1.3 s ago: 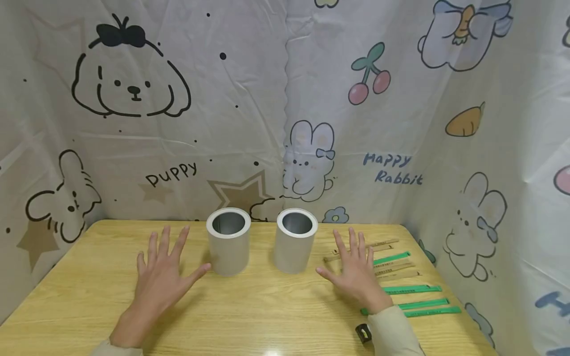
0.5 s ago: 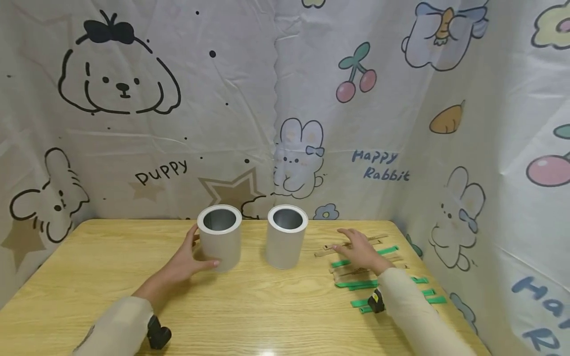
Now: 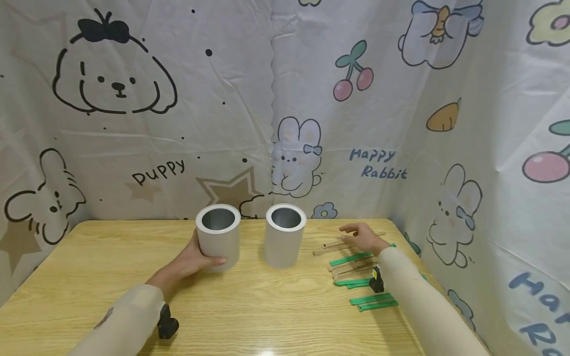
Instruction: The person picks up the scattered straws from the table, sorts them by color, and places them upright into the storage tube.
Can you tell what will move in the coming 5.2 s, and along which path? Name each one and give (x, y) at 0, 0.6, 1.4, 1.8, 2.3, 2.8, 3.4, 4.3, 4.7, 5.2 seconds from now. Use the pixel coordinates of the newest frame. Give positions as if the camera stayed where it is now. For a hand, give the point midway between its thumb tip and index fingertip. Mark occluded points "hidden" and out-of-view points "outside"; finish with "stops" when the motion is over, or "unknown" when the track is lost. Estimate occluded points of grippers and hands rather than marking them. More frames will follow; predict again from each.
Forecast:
brown paper-wrapped straw: (346, 243) (351, 244) (340, 181) (265, 163) (236, 209) stops
brown paper-wrapped straw: (344, 246) (344, 246) (344, 246) (344, 246) (344, 246) (344, 246) (344, 246) (339, 182) (288, 152) (224, 202)
right hand: (339, 232) (347, 243) (334, 182) (268, 162) (241, 195) (325, 205) (342, 242) (335, 185) (281, 162) (229, 201)

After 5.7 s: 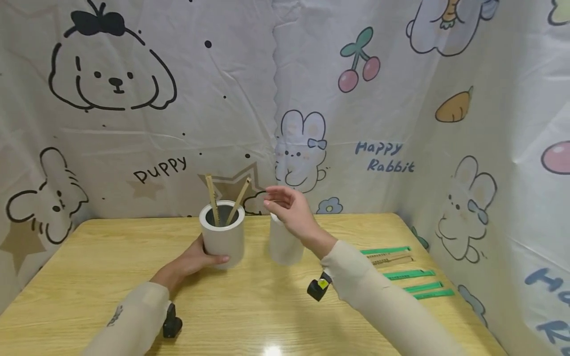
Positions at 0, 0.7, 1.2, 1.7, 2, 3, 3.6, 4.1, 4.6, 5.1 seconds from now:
brown paper-wrapped straw: (379, 257) (379, 257) (379, 257) (369, 260) (370, 243) (273, 158) (232, 199) stops
right hand: (266, 196) (344, 227) (358, 254) (359, 258) (362, 240) (274, 159) (256, 196) (327, 214) (369, 249) (370, 264)

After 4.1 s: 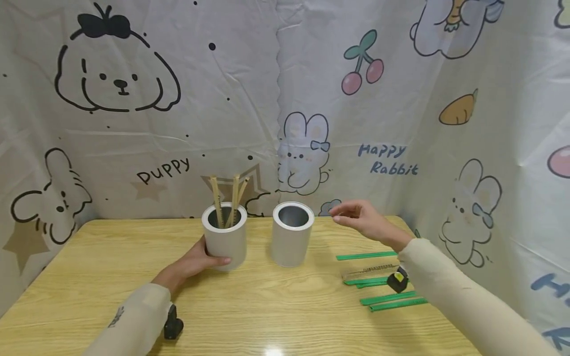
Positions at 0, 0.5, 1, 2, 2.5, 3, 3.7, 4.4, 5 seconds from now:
brown paper-wrapped straw: (379, 268) (379, 268) (379, 268) (378, 271) (361, 233) (299, 172) (223, 201) stops
right hand: (330, 216) (372, 252) (373, 267) (374, 267) (356, 231) (298, 172) (245, 194) (313, 219) (360, 250)

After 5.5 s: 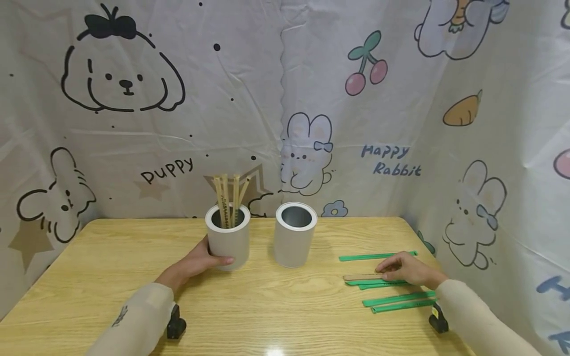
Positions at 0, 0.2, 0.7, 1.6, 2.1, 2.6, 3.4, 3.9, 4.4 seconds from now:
brown paper-wrapped straw: (380, 276) (381, 276) (383, 251) (302, 163) (259, 175) (244, 204) (249, 205) stops
right hand: (375, 271) (375, 272) (372, 248) (299, 162) (259, 173) (247, 193) (270, 190) (276, 200) (286, 212)

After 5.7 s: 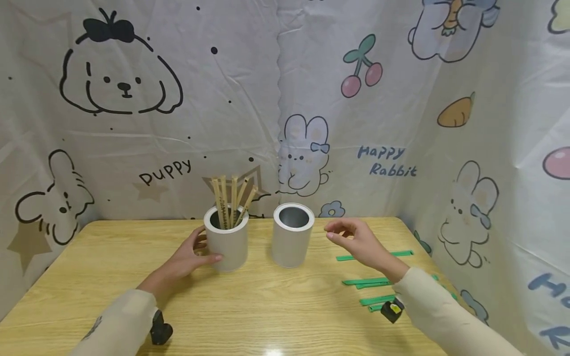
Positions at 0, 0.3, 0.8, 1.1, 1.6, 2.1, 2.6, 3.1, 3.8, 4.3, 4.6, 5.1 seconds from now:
green paper-wrapped straw: (374, 256) (374, 256) (374, 256) (374, 256) (374, 256) (374, 256) (374, 256) (374, 256) (376, 254) (375, 255) (368, 237) (340, 176)
left hand: (217, 237) (215, 241) (209, 246) (205, 248) (214, 257) (239, 265) (268, 263) (273, 248) (283, 237) stops
right hand: (324, 231) (333, 235) (343, 239) (347, 242) (357, 243) (363, 249) (366, 251) (369, 252) (370, 252) (369, 254) (360, 235) (331, 183)

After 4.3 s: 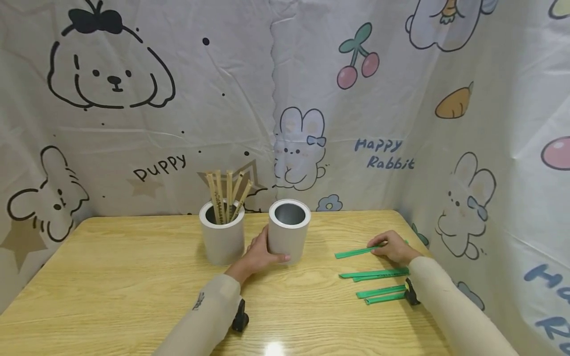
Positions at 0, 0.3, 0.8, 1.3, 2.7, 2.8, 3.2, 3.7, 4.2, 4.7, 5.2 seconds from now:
green paper-wrapped straw: (371, 249) (364, 231) (334, 170) (337, 202) (297, 199) stops
green paper-wrapped straw: (380, 273) (380, 273) (380, 273) (380, 273) (380, 273) (380, 273) (383, 273) (380, 244) (356, 160) (308, 204) (308, 204)
right hand: (366, 248) (357, 229) (327, 177) (314, 200) (367, 253) (376, 261) (387, 269) (375, 243) (334, 179) (323, 206) (372, 247)

